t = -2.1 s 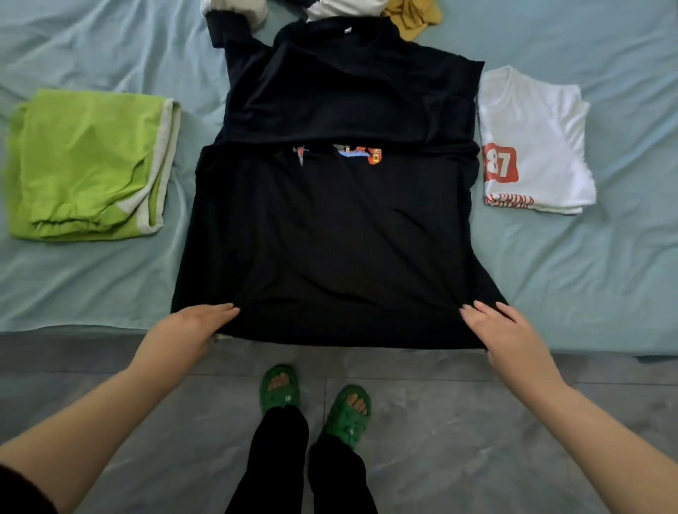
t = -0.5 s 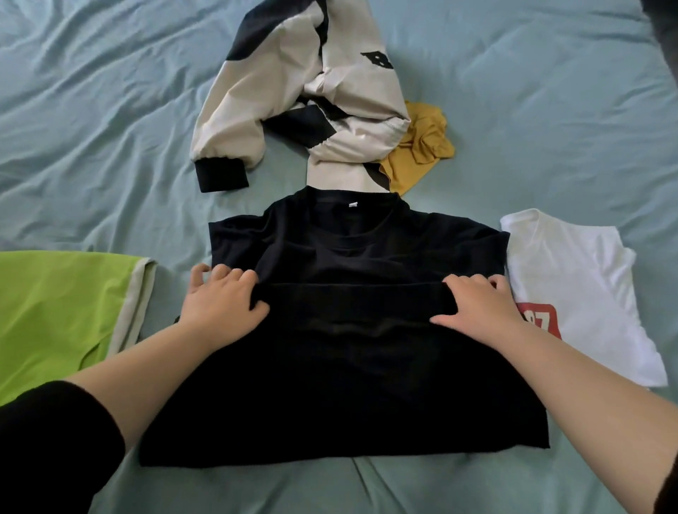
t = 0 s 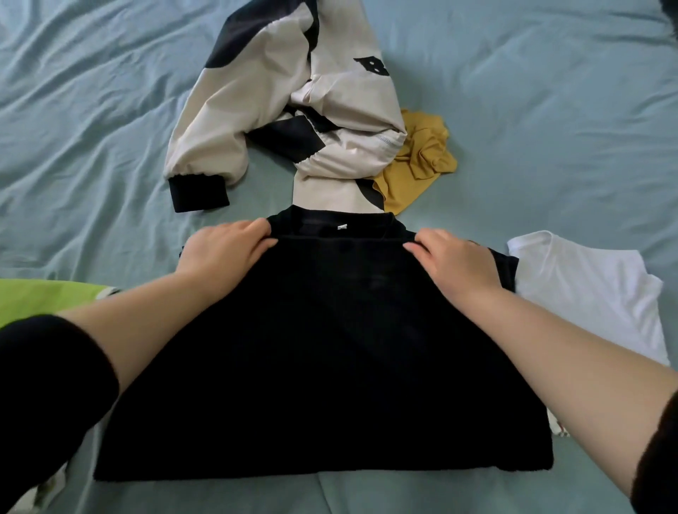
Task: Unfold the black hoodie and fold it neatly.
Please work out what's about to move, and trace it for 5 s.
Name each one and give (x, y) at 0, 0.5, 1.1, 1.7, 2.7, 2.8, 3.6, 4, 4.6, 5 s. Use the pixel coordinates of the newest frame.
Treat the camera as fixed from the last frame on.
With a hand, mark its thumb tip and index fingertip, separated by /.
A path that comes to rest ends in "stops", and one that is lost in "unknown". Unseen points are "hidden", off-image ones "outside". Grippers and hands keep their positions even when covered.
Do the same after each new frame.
black hoodie: (334, 350) (347, 337) (346, 330) (344, 330) (347, 433) (338, 420) (408, 456) (421, 451) (321, 472) (283, 438)
left hand: (274, 235)/(259, 237) (268, 216)/(253, 218) (292, 292)/(274, 252) (253, 446)/(238, 425) outside outside (504, 368)/(512, 332) (520, 362)/(521, 347) (343, 324)/(377, 338) (306, 355)/(291, 340)
right hand: (408, 242)/(427, 249) (451, 227)/(465, 235) (396, 284)/(415, 256) (423, 444)/(413, 448) outside outside outside outside outside outside

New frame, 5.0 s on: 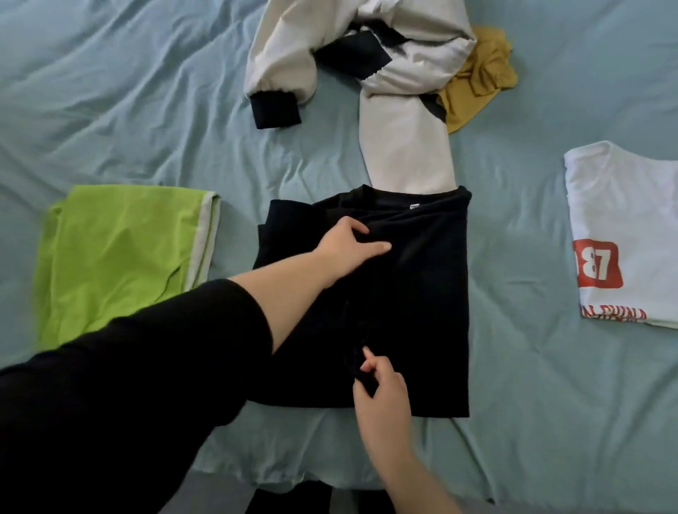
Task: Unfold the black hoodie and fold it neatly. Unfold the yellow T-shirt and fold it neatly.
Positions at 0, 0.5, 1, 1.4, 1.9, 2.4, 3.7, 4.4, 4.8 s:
black hoodie: (366, 307) (327, 297) (334, 298) (333, 291) (336, 295) (342, 303) (180, 270) (130, 274) (130, 274)
left hand: (383, 242)/(367, 234) (270, 220)/(287, 193) (319, 253)/(306, 216) (321, 303)/(309, 256) (296, 400)/(275, 317) (300, 305)/(286, 294) (37, 281)/(20, 272) (354, 269)/(278, 231) (347, 266)/(285, 236)
right hand: (354, 378)/(355, 369) (251, 374)/(252, 366) (348, 251)/(362, 217) (347, 298)/(359, 261) (367, 376)/(380, 326) (378, 310)/(391, 303) (157, 327)/(189, 278) (396, 236)/(399, 180) (404, 267)/(394, 256)

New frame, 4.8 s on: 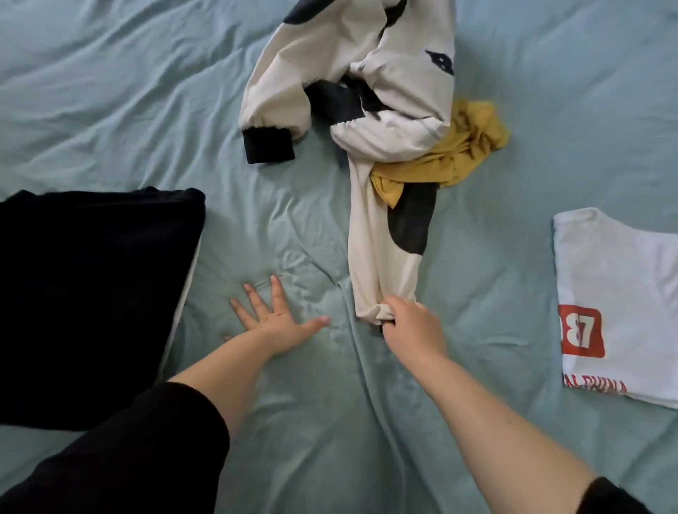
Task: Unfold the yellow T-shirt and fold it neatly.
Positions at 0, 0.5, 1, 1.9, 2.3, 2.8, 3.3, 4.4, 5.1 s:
yellow T-shirt: (456, 152) (456, 152) (440, 251) (448, 361) (448, 361) (448, 361) (448, 361) (361, 346) (397, 297)
cream and black jacket: (376, 101) (379, 179) (373, 178) (378, 163) (360, 121) (371, 90) stops
left hand: (331, 314)/(269, 274) (353, 332)/(358, 298) (348, 309)/(342, 272) (390, 351)/(425, 271) (376, 172)/(428, 132) (408, 131)/(440, 69) (436, 311)/(405, 243) (260, 331)/(236, 296) (321, 265)/(311, 214)
right hand: (391, 319)/(381, 306) (378, 418)/(382, 419) (417, 275)/(464, 230) (447, 278)/(499, 233) (432, 270)/(485, 216) (433, 267)/(480, 217) (438, 263)/(480, 217) (459, 356)/(472, 330) (504, 260)/(521, 233)

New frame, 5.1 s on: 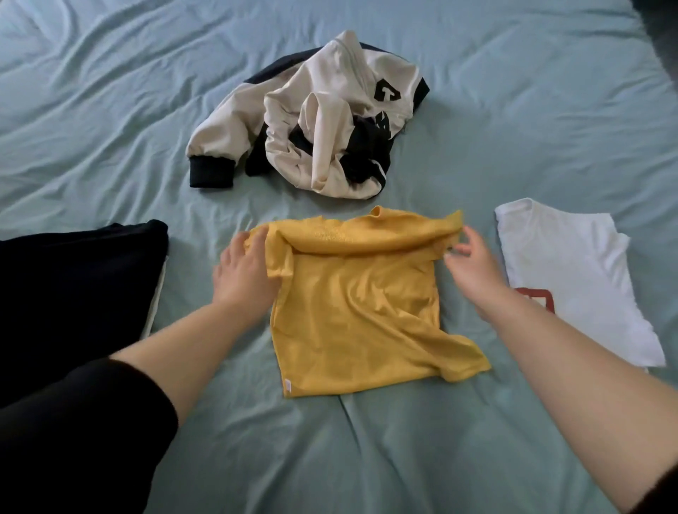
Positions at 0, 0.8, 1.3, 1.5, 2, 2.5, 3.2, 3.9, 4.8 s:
yellow T-shirt: (358, 300) (356, 311) (352, 337) (352, 375) (351, 427) (350, 428) (361, 408) (403, 403) (380, 391)
left hand: (277, 275)/(264, 229) (251, 375)/(246, 408) (233, 412)/(235, 423) (216, 456)/(216, 490) outside/(214, 503) (286, 484)/(275, 426) (360, 362)/(357, 316) (480, 297)/(471, 294) (405, 338)/(406, 291)
right hand: (446, 252)/(460, 226) (469, 366)/(472, 377) (465, 432)/(465, 441) (474, 482)/(473, 498) outside/(484, 509) (415, 484)/(430, 438) (466, 366)/(467, 358) (486, 359)/(487, 361) (442, 351)/(461, 318)

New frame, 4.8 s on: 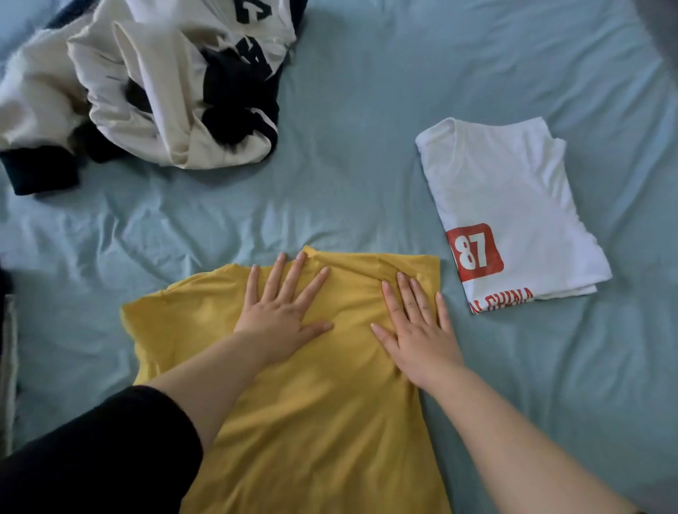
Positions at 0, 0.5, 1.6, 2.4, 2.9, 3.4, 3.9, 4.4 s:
yellow T-shirt: (312, 387) (276, 402) (256, 431) (284, 407) (287, 407) (285, 398) (279, 391) (274, 352)
left hand: (331, 319)/(322, 264) (167, 312)/(137, 282) (205, 433)/(187, 366) outside outside outside outside/(228, 502) (149, 336)/(178, 328)
right hand: (376, 322)/(392, 279) (225, 331)/(211, 291) (244, 424)/(231, 375) outside outside outside/(407, 512) (402, 454)/(410, 464) (386, 299)/(391, 302)

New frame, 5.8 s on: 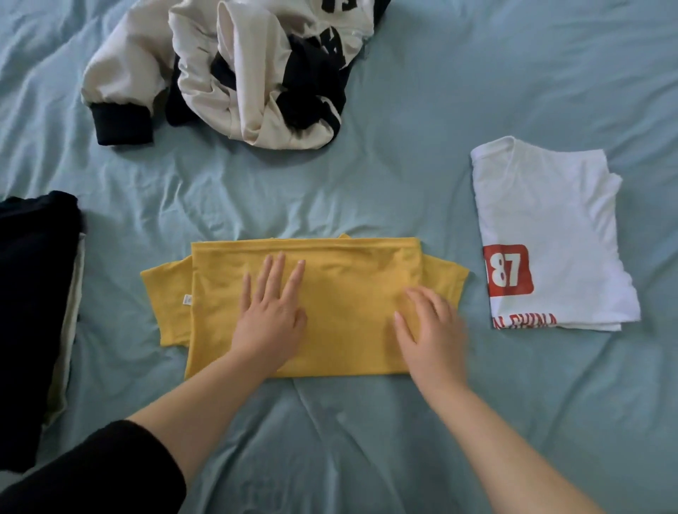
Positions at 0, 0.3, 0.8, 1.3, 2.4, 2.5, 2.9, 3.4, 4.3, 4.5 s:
yellow T-shirt: (309, 307) (303, 300) (334, 271) (349, 321) (315, 305) (304, 307) (283, 300) (267, 288) (285, 287) (290, 281)
left hand: (302, 305)/(299, 257) (413, 280)/(419, 276) (468, 263)/(435, 268) (406, 262)/(418, 259) (222, 352)/(213, 329) (200, 353)/(184, 335) (197, 328)/(171, 337) (191, 342)/(188, 328) (214, 329)/(200, 331) (216, 335)/(202, 342)
right hand: (397, 313)/(407, 289) (441, 325)/(452, 338) (436, 329)/(430, 328) (430, 343)/(433, 337) (281, 338)/(275, 330) (249, 336)/(243, 328) (202, 277)/(192, 275) (171, 298)/(192, 267) (189, 283)/(216, 286) (210, 280)/(223, 279)

